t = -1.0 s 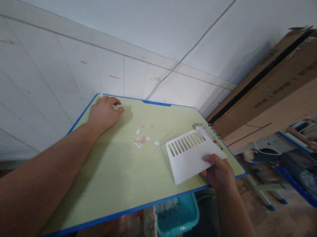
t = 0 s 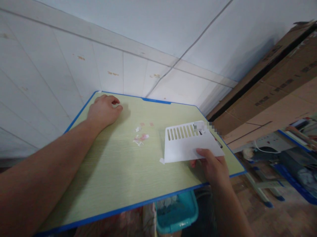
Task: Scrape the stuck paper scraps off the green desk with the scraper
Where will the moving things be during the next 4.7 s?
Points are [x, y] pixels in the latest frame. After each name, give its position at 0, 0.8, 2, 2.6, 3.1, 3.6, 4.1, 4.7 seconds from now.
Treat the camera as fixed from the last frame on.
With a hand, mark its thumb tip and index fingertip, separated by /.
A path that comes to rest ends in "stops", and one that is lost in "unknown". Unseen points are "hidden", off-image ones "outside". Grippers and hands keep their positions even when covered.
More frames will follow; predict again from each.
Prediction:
white slotted plastic scraper: [191, 143] [195, 153] [211, 150] [210, 149] [209, 153] [208, 157] [208, 153] [185, 137]
white square paper scrap: [162, 161] [178, 186] hidden hidden hidden hidden hidden hidden
right hand: [196, 148]/[200, 150] [203, 154]/[206, 155] [215, 154]/[217, 154] [214, 157]/[217, 159] unknown

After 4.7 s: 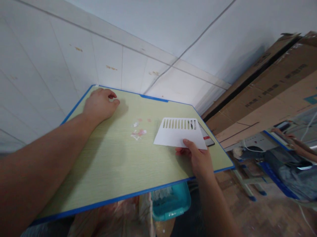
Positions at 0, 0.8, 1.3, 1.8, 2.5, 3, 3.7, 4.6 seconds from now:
white slotted plastic scraper: [180, 133] [180, 142] [175, 150] [174, 151] [186, 141] [189, 137] [185, 141] [181, 154]
right hand: [181, 138]/[182, 143] [181, 150]/[180, 161] [179, 156]/[180, 172] [177, 159]/[176, 177] [187, 150]/[186, 159] [188, 142]/[186, 147] [185, 148]/[184, 156] [185, 160]/[184, 180]

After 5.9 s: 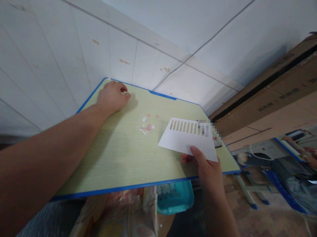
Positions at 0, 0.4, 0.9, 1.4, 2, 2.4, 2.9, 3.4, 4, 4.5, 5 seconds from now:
white slotted plastic scraper: [189, 138] [183, 144] [180, 152] [182, 128] [176, 129] [176, 131] [172, 147] [178, 147] [171, 132] [166, 135] [165, 134]
left hand: [126, 94]/[127, 93] [126, 94]/[127, 93] [129, 96]/[129, 92] [128, 95]/[129, 93] [128, 96]/[129, 93] [128, 96]/[129, 93] [128, 96]/[129, 93] [128, 96]/[128, 93] [126, 95]/[127, 93] [127, 96]/[127, 93] [125, 101]/[123, 98]
right hand: [189, 145]/[187, 152] [186, 152]/[184, 168] [185, 160]/[183, 182] [182, 135]/[180, 141] [177, 137]/[176, 145] [179, 139]/[177, 149] [177, 151]/[178, 168] [182, 154]/[183, 173] [173, 140]/[172, 150] [169, 143]/[168, 156] [167, 143]/[167, 151]

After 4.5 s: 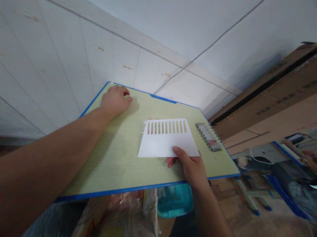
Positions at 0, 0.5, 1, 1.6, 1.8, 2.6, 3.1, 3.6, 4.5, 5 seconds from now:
white slotted plastic scraper: [167, 138] [167, 137] [166, 142] [164, 148] [165, 149] [169, 139] [170, 146] [170, 147] [198, 154] [174, 131]
left hand: [129, 99]/[130, 96] [127, 104]/[125, 101] [109, 126]/[108, 117] [106, 128]/[104, 118] [110, 127]/[109, 118] [125, 104]/[126, 98] [126, 103]/[126, 99] [125, 107]/[125, 102] [126, 107]/[126, 102] [125, 108]/[125, 104]
right hand: [170, 146]/[169, 159] [169, 145]/[168, 154] [170, 150]/[167, 153] [169, 156]/[167, 163] [172, 153]/[172, 159] [172, 148]/[172, 165] [177, 154]/[178, 171] [172, 157]/[173, 171] [200, 164]/[199, 169] [176, 137]/[173, 144]

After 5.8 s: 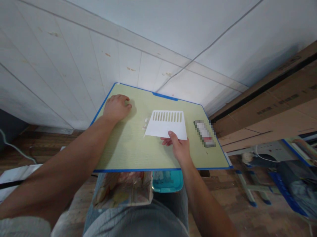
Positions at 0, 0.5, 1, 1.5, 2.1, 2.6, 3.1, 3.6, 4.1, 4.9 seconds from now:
white slotted plastic scraper: [167, 124] [172, 125] [177, 132] [176, 133] [182, 136] [181, 142] [187, 146] [189, 146] [178, 124] [184, 118]
thin white paper scrap: hidden [156, 145] [156, 145] [158, 148] [165, 154] [168, 162] hidden hidden hidden hidden
right hand: [166, 129]/[165, 137] [172, 129]/[170, 136] [180, 136]/[179, 141] [179, 138]/[179, 140] [185, 142]/[184, 148] [186, 146]/[187, 154] [192, 149]/[193, 155] [194, 150]/[196, 158] [177, 129]/[176, 134] [182, 122]/[179, 128]

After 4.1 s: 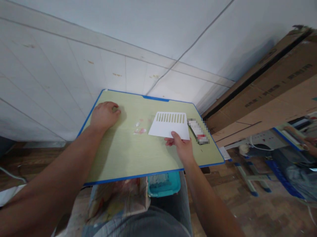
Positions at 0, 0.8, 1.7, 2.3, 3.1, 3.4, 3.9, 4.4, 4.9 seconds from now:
white slotted plastic scraper: [170, 125] [176, 119] [166, 115] [161, 115] [173, 137] [174, 138] [172, 148] [171, 157] [169, 152]
pink paper scrap: [150, 120] [150, 120] [150, 120] [150, 120] [150, 120] [150, 120] [147, 170] hidden hidden
left hand: [119, 111]/[119, 108] [119, 112]/[120, 108] [118, 112]/[119, 108] [118, 112]/[119, 108] [112, 107]/[110, 103] [111, 109]/[106, 104] stops
right hand: [169, 131]/[170, 135] [173, 123]/[172, 130] [165, 118]/[166, 123] [161, 118]/[162, 123] [172, 144]/[171, 153] [173, 144]/[173, 152] [173, 154]/[173, 165] [174, 163]/[174, 179] [170, 160]/[170, 175]

